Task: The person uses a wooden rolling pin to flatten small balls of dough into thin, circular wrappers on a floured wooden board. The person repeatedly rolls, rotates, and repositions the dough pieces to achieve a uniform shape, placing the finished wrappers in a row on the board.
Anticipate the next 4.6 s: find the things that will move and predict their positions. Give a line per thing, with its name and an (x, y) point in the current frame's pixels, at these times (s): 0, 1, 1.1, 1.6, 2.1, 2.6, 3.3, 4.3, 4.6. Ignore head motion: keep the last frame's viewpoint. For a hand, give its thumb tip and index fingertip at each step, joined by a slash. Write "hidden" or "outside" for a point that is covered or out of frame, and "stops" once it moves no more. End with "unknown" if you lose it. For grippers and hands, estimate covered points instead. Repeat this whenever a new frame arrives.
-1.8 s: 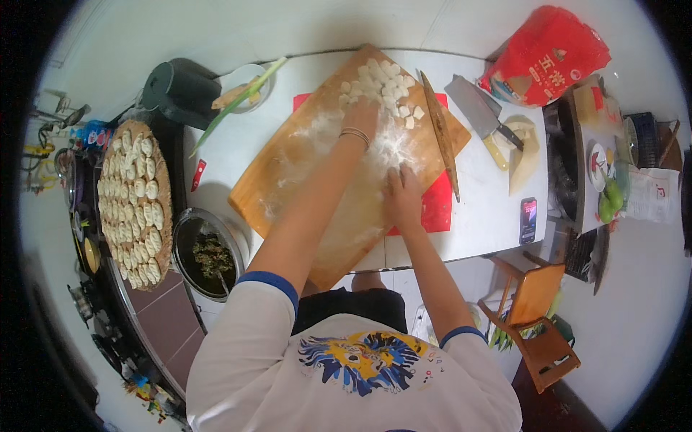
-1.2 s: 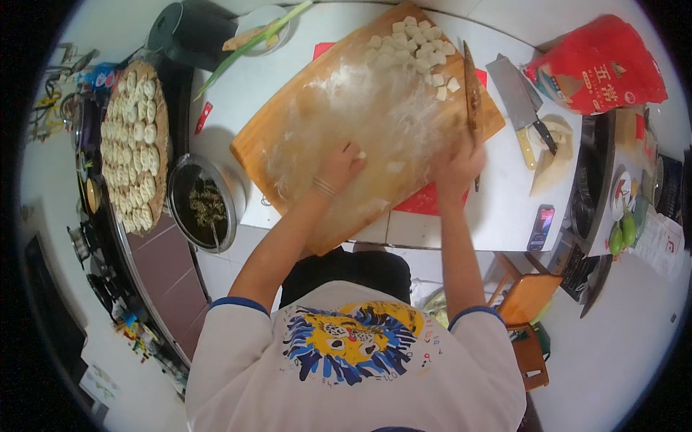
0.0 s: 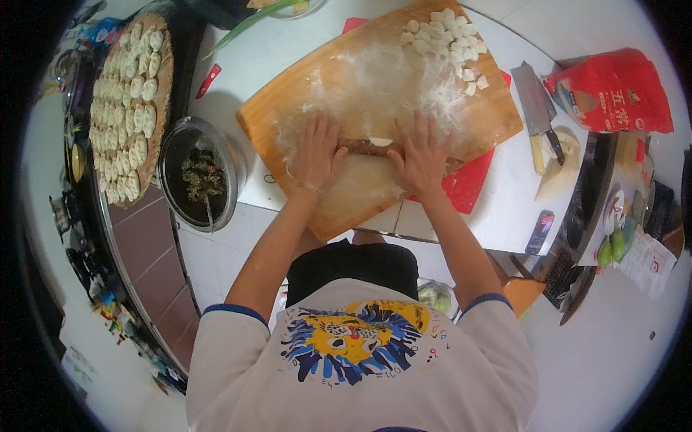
tapered wooden rolling pin: (373, 148) (405, 113) (389, 141) (381, 126) (388, 118) (387, 114) (402, 109) (417, 110) (416, 109)
piece of white dough: (381, 141) (392, 138) (393, 136) (385, 139) (389, 118) (407, 131) (374, 134) (383, 139) (383, 139)
left hand: (341, 137)/(334, 110) (378, 148)/(378, 122) (358, 148)/(353, 123) (357, 114)/(352, 84) (369, 92)/(362, 68) (401, 130)/(399, 121) (363, 149)/(349, 114) (361, 144)/(357, 132) (365, 145)/(359, 135)
right hand: (390, 150)/(399, 121) (432, 146)/(443, 132) (421, 159)/(430, 141) (408, 122)/(416, 93) (415, 136)/(415, 115) (419, 149)/(422, 133) (432, 153)/(443, 137) (440, 155)/(450, 140) (441, 153)/(450, 139)

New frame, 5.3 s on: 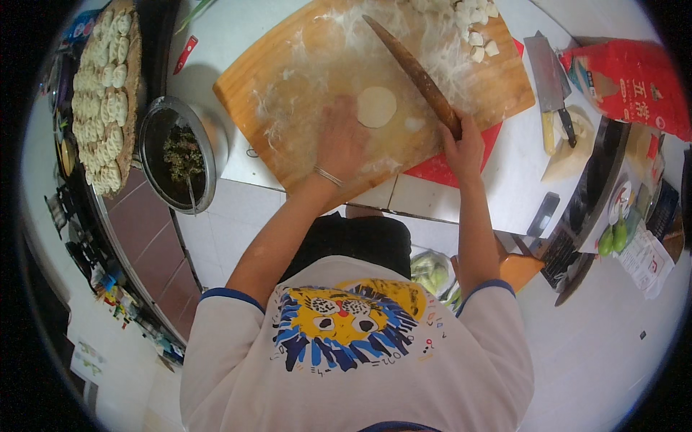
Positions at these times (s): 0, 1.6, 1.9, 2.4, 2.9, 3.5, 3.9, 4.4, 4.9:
tapered wooden rolling pin: (416, 75) (449, 67) (435, 71) (436, 66) (373, 96) (365, 120) (403, 68) (380, 93) (375, 132)
piece of white dough: hidden (382, 95) (379, 110) (376, 110) (372, 109) (375, 105) (387, 103) (385, 111) (384, 114)
left hand: (369, 131)/(353, 96) (376, 103)/(384, 86) (379, 115)/(378, 97) (416, 86)/(399, 61) (339, 95)/(331, 64) (335, 118)/(322, 86) (391, 121)/(384, 95) (347, 101)/(335, 65) (341, 140)/(334, 107)
right hand: (441, 126)/(453, 111) (450, 131)/(461, 120) (438, 131)/(450, 120) (443, 130)/(455, 118) (406, 102)/(408, 77) (398, 131)/(402, 107) (436, 119)/(446, 107) (413, 102)/(423, 72) (409, 125)/(414, 94)

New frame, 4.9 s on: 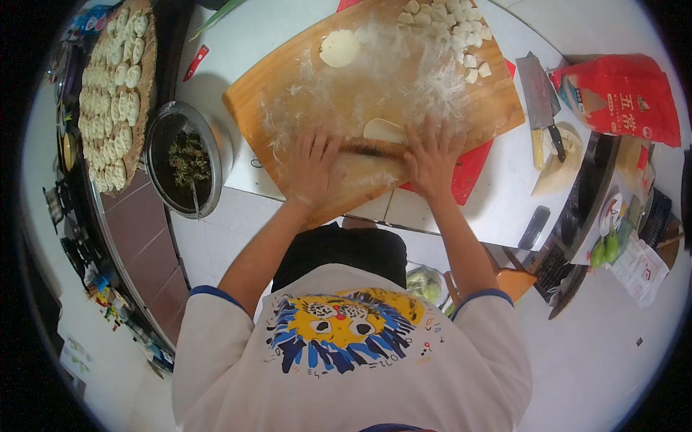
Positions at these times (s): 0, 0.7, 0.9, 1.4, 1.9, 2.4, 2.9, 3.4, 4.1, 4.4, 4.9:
tapered wooden rolling pin: (374, 148) (418, 69) (413, 92) (377, 118) (435, 75) (461, 72) (452, 85) (435, 88) (427, 98) (385, 132) (390, 131)
piece of white dough: (384, 132) (389, 129) (391, 129) (384, 124) (335, 102) (285, 82) stops
left hand: (342, 155)/(337, 123) (407, 150)/(409, 114) (382, 153)/(386, 111) (335, 118)/(320, 88) (392, 139)/(404, 120) (356, 52)/(352, 26) (398, 87)/(400, 75) (389, 149)/(388, 128) (399, 118)/(384, 87) (360, 122)/(351, 92) (362, 129)/(355, 97)
right hand: (406, 142)/(412, 113) (440, 125)/(451, 110) (448, 137)/(454, 121) (406, 119)/(415, 101) (440, 130)/(452, 125) (450, 132)/(458, 130) (445, 142)/(452, 139) (436, 147)/(444, 142) (444, 150)/(455, 140) (416, 147)/(425, 124) (416, 128)/(428, 101)

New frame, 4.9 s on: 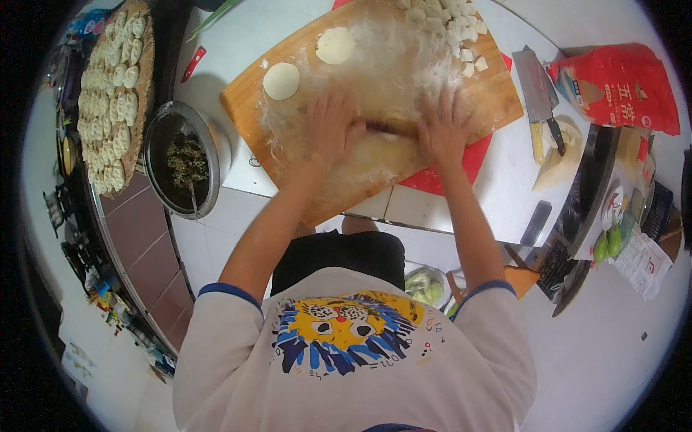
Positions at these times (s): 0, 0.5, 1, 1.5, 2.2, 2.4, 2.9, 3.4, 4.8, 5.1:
tapered wooden rolling pin: (387, 127) (385, 93) (411, 99) (381, 108) (376, 102) (380, 132) (406, 93) (419, 104) (443, 105) (442, 102)
piece of white dough: (388, 131) (408, 124) (383, 123) (380, 122) (381, 104) (380, 114) (400, 136) (385, 127) (390, 124) (395, 114)
left hand: (359, 126)/(352, 94) (383, 124)/(378, 105) (371, 125)/(369, 113) (358, 121)/(343, 86) (350, 103)/(338, 69) (345, 154)/(337, 123) (394, 130)/(397, 115) (383, 156)/(385, 124) (387, 121)/(379, 105) (390, 117)/(387, 102)
right hand: (413, 124)/(424, 97) (420, 142)/(415, 140) (438, 148)/(449, 135) (414, 97)/(419, 67) (406, 95)/(411, 65) (406, 138)/(412, 116) (423, 147)/(424, 150) (441, 152)/(455, 141) (449, 151)/(458, 146) (446, 153)/(454, 149)

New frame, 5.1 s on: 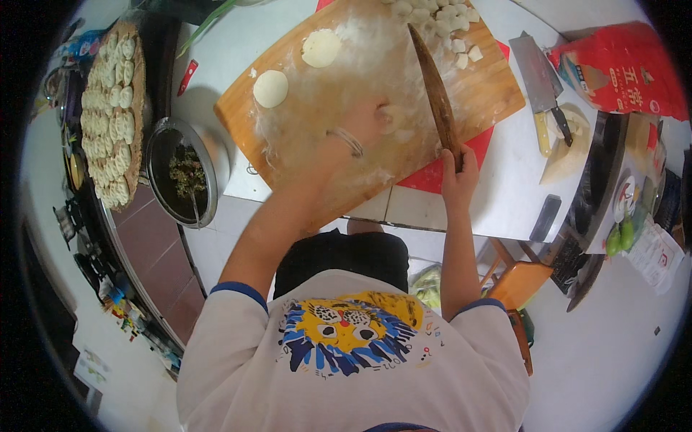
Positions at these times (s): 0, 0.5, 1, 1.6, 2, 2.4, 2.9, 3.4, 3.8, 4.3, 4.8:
tapered wooden rolling pin: (438, 97) (440, 95) (422, 96) (418, 92) (368, 117) (366, 121) (365, 121) (390, 110) (363, 149) (353, 121) (355, 118)
piece of white dough: (387, 113) (376, 72) (363, 31) stops
piece of white dough: hidden hidden (367, 126) (366, 128) (365, 129) (364, 132) (364, 129) (385, 140) (354, 138) (348, 140) (342, 118)
left hand: (385, 116)/(381, 101) (386, 1)/outside (370, 139)/(374, 129) (398, 114)/(379, 80) (334, 120)/(318, 90) (328, 122)/(314, 88) (365, 133)/(365, 114) (379, 140)/(377, 127) (319, 155)/(312, 129) (320, 131)/(303, 101) (321, 118)/(309, 93)
right hand: (445, 150)/(454, 145) (447, 150)/(456, 144) (434, 148)/(443, 143) (437, 145)/(448, 136) (393, 127)/(400, 101) (393, 114)/(396, 84) (402, 138)/(406, 118) (419, 148)/(424, 146) (403, 161)/(404, 140) (381, 116)/(380, 82) (378, 119)/(381, 89)

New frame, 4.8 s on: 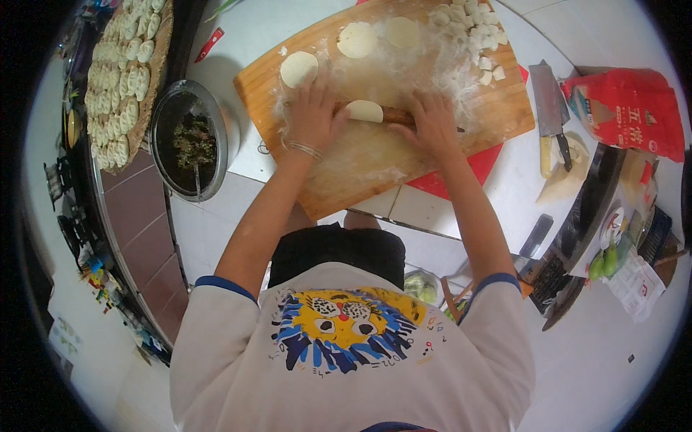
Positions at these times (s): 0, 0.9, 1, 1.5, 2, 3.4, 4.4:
tapered wooden rolling pin: (376, 113) (425, 113) (393, 132) (389, 132) (402, 124) (431, 86) (476, 108)
piece of white dough: (364, 111) (386, 123) (387, 124) (388, 128) (410, 129) hidden (296, 113)
left hand: (344, 108)/(336, 81) (365, 107)/(356, 86) (348, 125)/(342, 99) (364, 127)/(359, 94) (403, 125)/(402, 115) (397, 143)/(412, 122) (433, 34)/(426, 16)
right hand: (398, 119)/(405, 90) (443, 157)/(453, 144) (430, 159)/(439, 140) (412, 149)/(428, 120) (430, 153)/(441, 136) (445, 139)/(457, 129) (464, 162)/(472, 157)

